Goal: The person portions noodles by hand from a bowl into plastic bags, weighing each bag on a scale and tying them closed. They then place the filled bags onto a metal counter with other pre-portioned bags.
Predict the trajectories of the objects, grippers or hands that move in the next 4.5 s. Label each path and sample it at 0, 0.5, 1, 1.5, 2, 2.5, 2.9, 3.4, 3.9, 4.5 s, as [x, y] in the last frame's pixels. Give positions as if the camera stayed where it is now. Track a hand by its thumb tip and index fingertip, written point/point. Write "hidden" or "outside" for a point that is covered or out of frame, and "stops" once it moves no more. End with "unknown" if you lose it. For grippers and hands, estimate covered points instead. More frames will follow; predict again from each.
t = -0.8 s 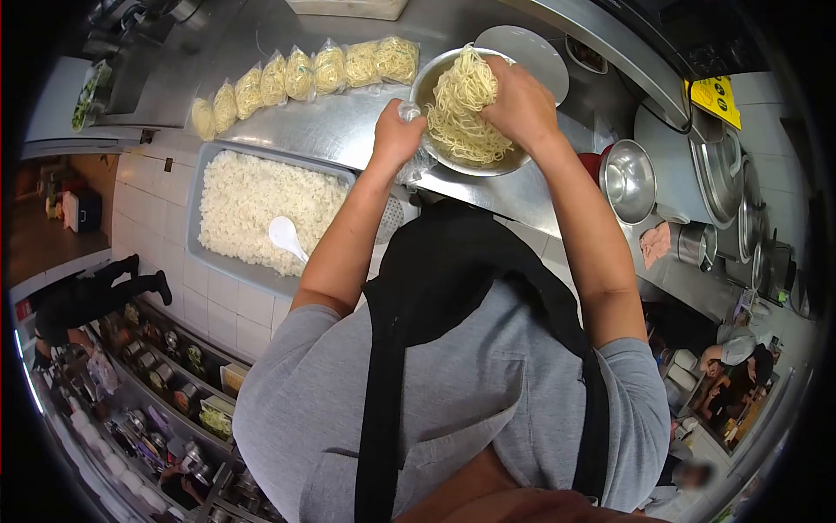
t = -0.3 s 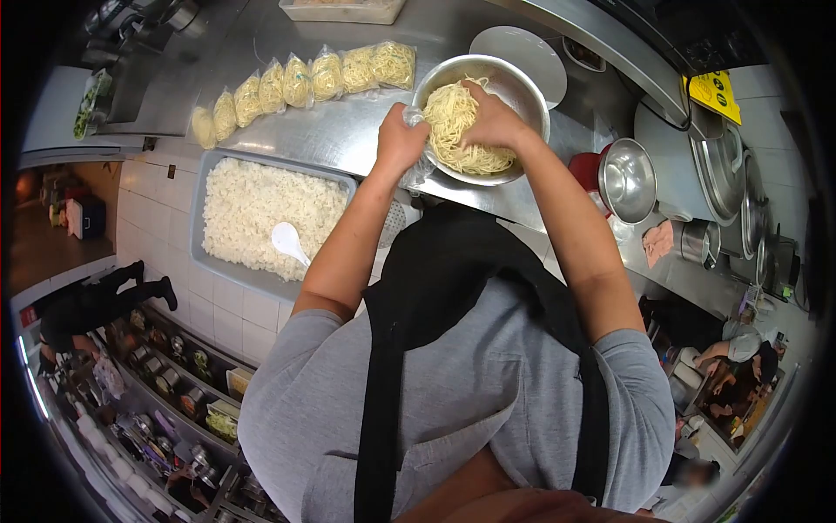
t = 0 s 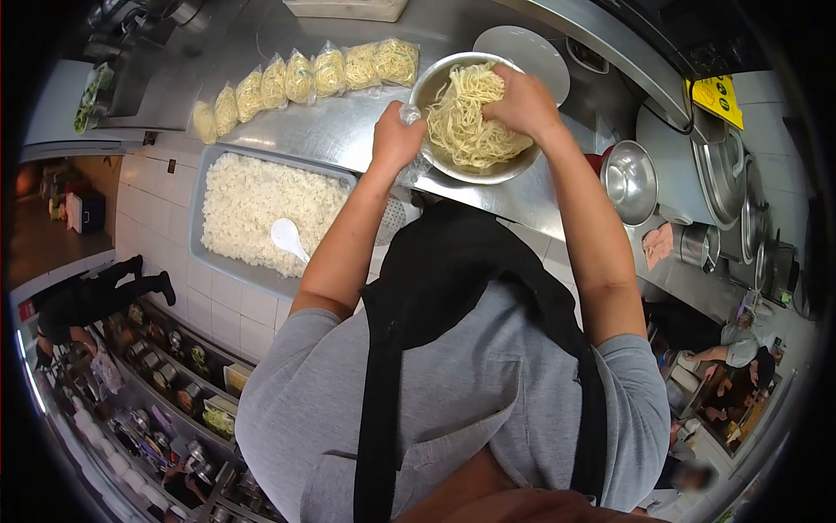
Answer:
empty clear plastic bag: [413, 141] [420, 136] [413, 138] [412, 136] [412, 135] [405, 134] [400, 136] [398, 129] [374, 128] [543, 324]
left hand: [421, 120]/[412, 110] [429, 117]/[420, 106] [426, 120]/[419, 108] [420, 117]/[402, 101] [419, 114]/[397, 101] [416, 117]/[406, 112] [415, 117]/[403, 114] [409, 105]/[402, 99] [383, 102]/[383, 98] [552, 340]/[552, 328]
right hand: [491, 111]/[494, 73] [480, 127]/[484, 85] [491, 126]/[483, 86] [482, 108]/[468, 87] [479, 104]/[464, 85] [500, 118]/[492, 92] [531, 126]/[535, 117] [522, 119]/[530, 117] [533, 135]/[548, 129] [560, 308]/[536, 293]

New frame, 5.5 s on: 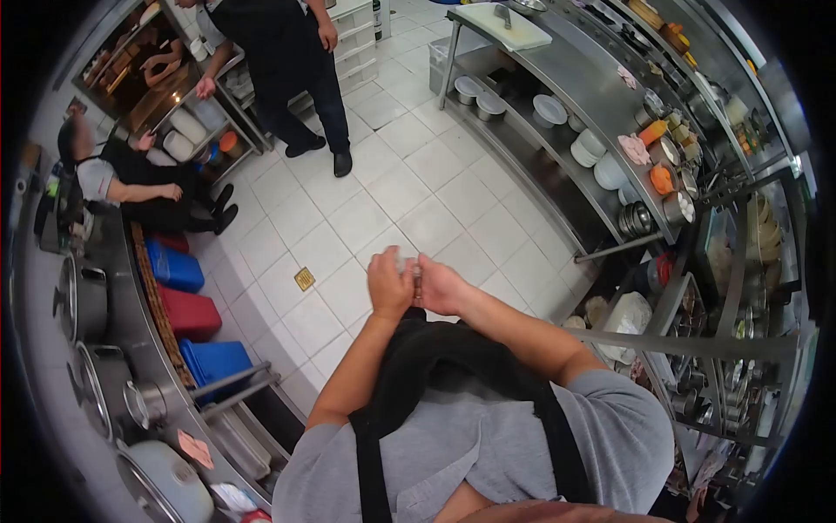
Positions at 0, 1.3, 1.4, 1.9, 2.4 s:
left hand: [401, 256]/[392, 252] [346, 101]/[365, 114] [352, 99]/[368, 115] [355, 111]/[368, 121] [374, 207]/[376, 220]
right hand: [415, 253]/[399, 267] outside [471, 15]/[455, 23] [424, 76]/[422, 87] [388, 154]/[393, 158]

